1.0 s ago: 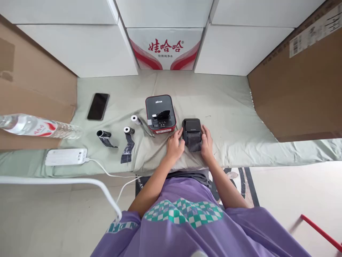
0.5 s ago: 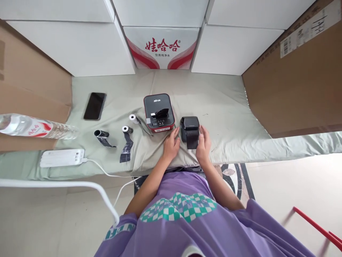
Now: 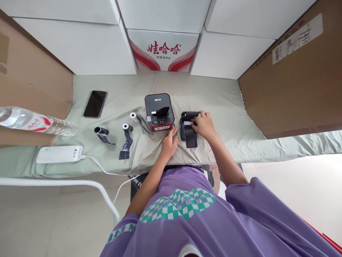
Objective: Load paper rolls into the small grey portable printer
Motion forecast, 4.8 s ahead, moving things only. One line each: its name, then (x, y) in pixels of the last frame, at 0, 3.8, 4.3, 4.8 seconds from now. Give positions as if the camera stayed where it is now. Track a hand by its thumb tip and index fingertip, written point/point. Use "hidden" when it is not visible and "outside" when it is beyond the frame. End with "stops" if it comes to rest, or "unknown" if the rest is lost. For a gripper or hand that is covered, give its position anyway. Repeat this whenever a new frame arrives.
paper roll with mottled dark tail: (127, 128) (127, 128) (125, 136) (177, 140)
right hand: (192, 125)/(190, 121) (122, 122)/(120, 119) (127, 138)/(122, 133) (182, 141)/(181, 133)

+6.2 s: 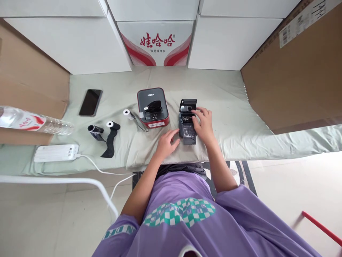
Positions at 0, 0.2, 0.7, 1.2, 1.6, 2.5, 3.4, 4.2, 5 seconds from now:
small grey portable printer: (187, 121) (187, 120) (188, 121) (188, 125) (188, 125) (188, 126) (189, 129) (189, 137) (189, 136)
left hand: (178, 140)/(180, 130) (178, 140)/(180, 131) (178, 139)/(180, 130) (177, 133)/(178, 128) (183, 122)/(180, 118) (179, 128)/(180, 122) (176, 134)/(180, 120) (176, 133)/(179, 119) (175, 130)/(178, 120)
right hand: (194, 116)/(190, 111) (194, 110)/(192, 98) (192, 109)/(189, 97) (198, 130)/(194, 124) (194, 121)/(193, 115) (196, 123)/(194, 116) (196, 132)/(198, 120) (194, 131)/(196, 119) (195, 131)/(194, 120)

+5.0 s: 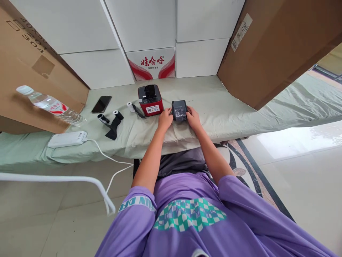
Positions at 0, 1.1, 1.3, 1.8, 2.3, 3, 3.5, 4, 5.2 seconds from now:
paper roll with mottled dark tail: (181, 113) (181, 113) (181, 113) (181, 113) (179, 104) (140, 82) (128, 116) stops
right hand: (186, 113)/(185, 106) (187, 112)/(184, 106) (187, 107)/(184, 101) (181, 103)/(179, 102) (183, 103)/(181, 101) (141, 80)/(140, 77) (126, 116)/(123, 113) (132, 88)/(132, 88) (142, 76)/(140, 76)

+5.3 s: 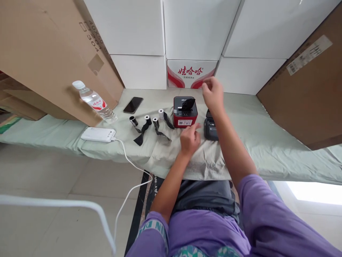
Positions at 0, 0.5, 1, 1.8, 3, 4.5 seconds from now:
paper roll with dark tail: hidden hidden (185, 108) (189, 103) (132, 116) (156, 119)
left hand: (193, 130)/(198, 122) (170, 114)/(175, 112) (174, 105)/(179, 105) (183, 106)/(184, 100) (130, 116)/(127, 112) (150, 119)/(149, 117)
right hand: (201, 87)/(198, 85) (187, 118)/(193, 110) stops

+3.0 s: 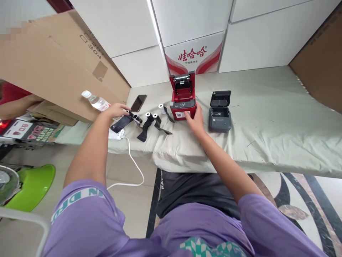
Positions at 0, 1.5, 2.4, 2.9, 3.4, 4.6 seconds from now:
paper roll with black tail: (149, 117) (150, 116) (156, 82) (182, 103) (177, 121) (182, 124)
left hand: (133, 115)/(131, 112) (152, 116)/(151, 113) (157, 85)/(155, 75) (188, 108)/(185, 98) (170, 109)/(179, 111) (182, 129)/(177, 113)
right hand: (185, 112)/(193, 101) (185, 112)/(194, 101) (185, 113)/(195, 101) (196, 109)/(196, 107) (191, 111)/(189, 114) (181, 132)/(181, 117)

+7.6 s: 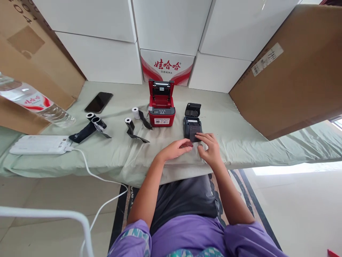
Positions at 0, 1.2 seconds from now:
right hand: (201, 144)/(194, 136) (191, 124)/(188, 124)

